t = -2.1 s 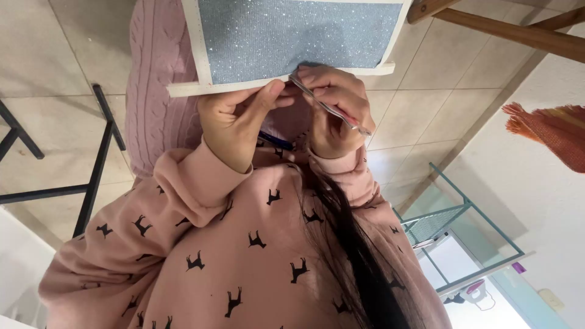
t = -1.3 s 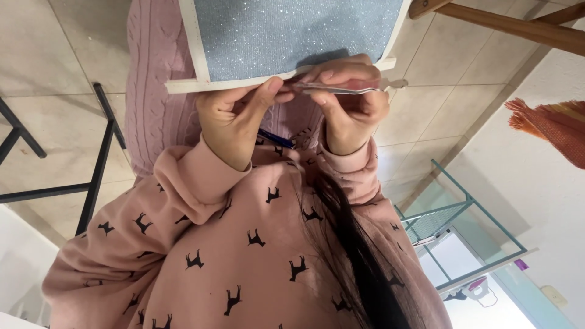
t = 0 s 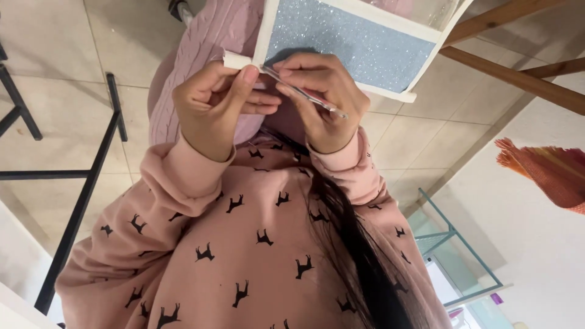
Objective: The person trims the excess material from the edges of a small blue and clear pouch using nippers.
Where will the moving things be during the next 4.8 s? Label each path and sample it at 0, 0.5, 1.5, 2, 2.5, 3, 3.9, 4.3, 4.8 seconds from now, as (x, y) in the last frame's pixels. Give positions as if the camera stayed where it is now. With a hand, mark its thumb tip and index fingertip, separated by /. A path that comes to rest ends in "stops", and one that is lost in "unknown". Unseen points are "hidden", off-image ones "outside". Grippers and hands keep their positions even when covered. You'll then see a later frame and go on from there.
blue and clear zipper pouch: (355, 32) (353, 31) (361, 30) (360, 32) (361, 46) (358, 44) (368, 51) (380, 50) (382, 51)
metal tweezers: (303, 92) (305, 91) (304, 91) (336, 95) (502, 98) (305, 103) (327, 75) (326, 74) (322, 70)
left hand: (253, 72)/(259, 79) (253, 73)/(259, 75) (252, 67)/(260, 70) (253, 69)/(261, 71) (259, 72)/(260, 70) (263, 49)/(265, 43) (243, 55)/(252, 52) (246, 45)/(246, 44) (230, 54)/(242, 51)
right hand: (275, 82)/(287, 73) (279, 76)/(290, 75) (280, 76)/(294, 69) (299, 69)/(307, 66) (496, 87)/(507, 80) (280, 91)/(296, 83) (303, 67)/(320, 59) (302, 63)/(319, 56) (299, 61)/(316, 53)

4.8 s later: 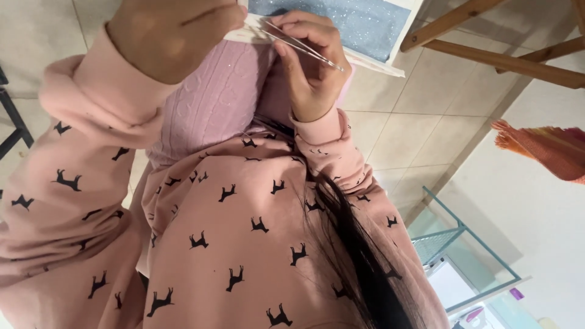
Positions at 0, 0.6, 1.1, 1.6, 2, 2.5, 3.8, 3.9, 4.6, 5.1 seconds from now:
blue and clear zipper pouch: (356, 20) (355, 20) (334, 21) (318, 13) (318, 13) (317, 17) (300, 9) (300, 9) (331, 27) (323, 26)
metal tweezers: (302, 46) (302, 50) (414, 77) (353, 64) (345, 64) (350, 60) (433, 90) (438, 92) (405, 93) (400, 130)
left hand: (209, 29)/(220, 24) (229, 11)/(229, 5) (286, 47)/(299, 30) (298, 67)/(301, 60) (291, 47)/(299, 50) (291, 48)/(298, 50) (313, 81)/(318, 79) (326, 97)/(329, 95) (260, 60)/(265, 55) (300, 68)/(305, 57)
right hand: (279, 39)/(294, 28) (279, 39)/(291, 29) (383, 70)/(398, 70) (314, 67)/(331, 60) (308, 60)/(326, 56) (316, 59)/(333, 53) (397, 89)/(411, 90) (400, 89)/(413, 90) (362, 87)/(371, 79) (384, 96)/(393, 94)

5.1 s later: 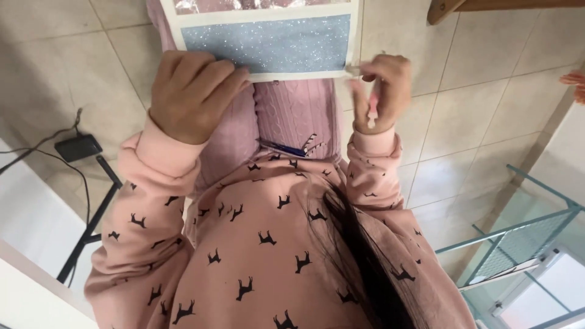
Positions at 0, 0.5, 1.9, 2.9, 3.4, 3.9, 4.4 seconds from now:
blue and clear zipper pouch: (265, 32) (260, 32) (283, 39) (271, 18) (279, 24) (282, 30) hidden
metal tweezers: (373, 102) (363, 58) (262, 134) (269, 145) stops
dark blue thread nippers: (285, 148) (285, 148) hidden (310, 68) (315, 62) (377, 67) (333, 79)
left hand: (245, 80)/(241, 68) (224, 69)/(220, 64) (279, 62)/(280, 52) (290, 59)/(292, 50) (298, 60)/(300, 51) (296, 52)/(298, 43) unknown
right hand: (368, 70)/(376, 65) (327, 45)/(339, 42) (278, 138)/(276, 128) (300, 73)/(319, 61) (303, 69)/(318, 58) (371, 71)/(364, 59) (316, 74)/(299, 65)

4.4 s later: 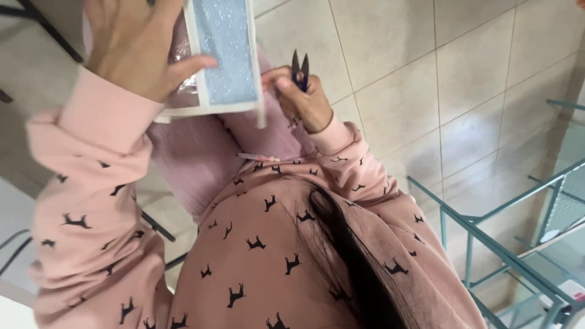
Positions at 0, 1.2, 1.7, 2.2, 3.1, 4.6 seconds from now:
blue and clear zipper pouch: hidden (233, 91) (231, 92) (224, 90) stops
dark blue thread nippers: (300, 77) (277, 81) (302, 84) (267, 93) (265, 96) (261, 92)
right hand: (281, 77)/(265, 73) (247, 68)/(232, 59) (290, 92)/(286, 80) (264, 90)/(253, 106) (261, 91)/(254, 109) (257, 89)/(251, 106)

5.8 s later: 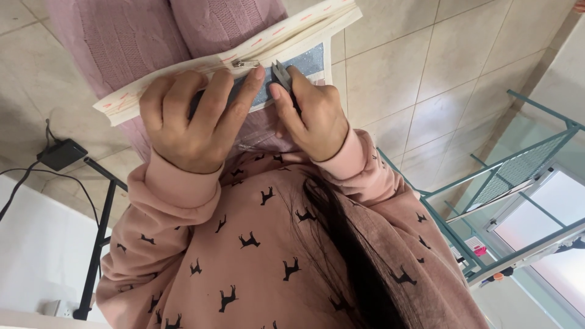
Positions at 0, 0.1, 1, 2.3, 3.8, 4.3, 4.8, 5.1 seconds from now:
blue and clear zipper pouch: (247, 91) (247, 90) (246, 87) (249, 90) (258, 93) stops
dark blue thread nippers: (283, 80) (283, 78) (283, 76) (296, 73) (285, 60) (291, 68) (298, 65) (358, 44)
left hand: (239, 92)/(256, 65) (239, 91)/(257, 64) (239, 85)/(256, 62) (235, 81)/(255, 62) (236, 81)/(256, 66) (238, 81)/(255, 66) (235, 81)/(256, 67) (230, 83)/(254, 65)
right hand: (274, 88)/(279, 75) (273, 88)/(277, 76) (273, 85)/(277, 71) (275, 57)/(279, 49) (289, 59)/(285, 40) (279, 63)/(290, 43) (273, 56)/(295, 40) (333, 39)/(347, 24)

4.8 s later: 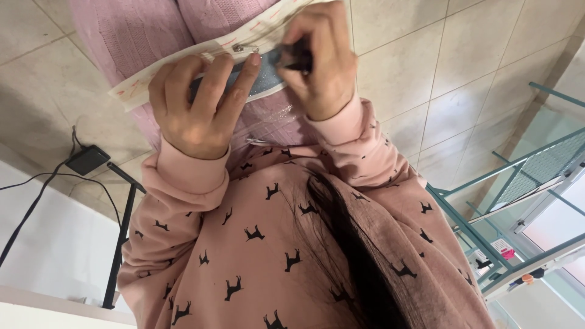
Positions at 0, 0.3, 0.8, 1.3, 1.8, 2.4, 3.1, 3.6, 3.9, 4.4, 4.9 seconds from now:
blue and clear zipper pouch: (256, 82) (255, 81) (255, 81) (255, 81) (258, 81) (262, 100) (282, 79) (276, 80) stops
dark blue thread nippers: (296, 57) (356, 32) (286, 56) (289, 57) (282, 50) (248, 68) (200, 94) (195, 108) (197, 104) stops
left hand: (235, 74)/(254, 58) (230, 75)/(252, 56) (236, 76)/(252, 56) (236, 77)/(252, 56) (236, 77)/(257, 55) (197, 133)/(196, 117) (183, 109)/(160, 104) (178, 110)/(168, 102) (177, 109)/(168, 104) (174, 107)/(167, 105) (179, 108)/(169, 104)
right hand: (272, 48)/(292, 31) (330, 28)/(345, 13) (271, 65)/(295, 48) (274, 62)/(292, 48) (273, 59)/(292, 45) (419, 4)/outside (194, 89)/(193, 83) (191, 105)/(191, 98) (193, 101)/(198, 96) (199, 100)/(202, 98) (199, 101)/(203, 98)

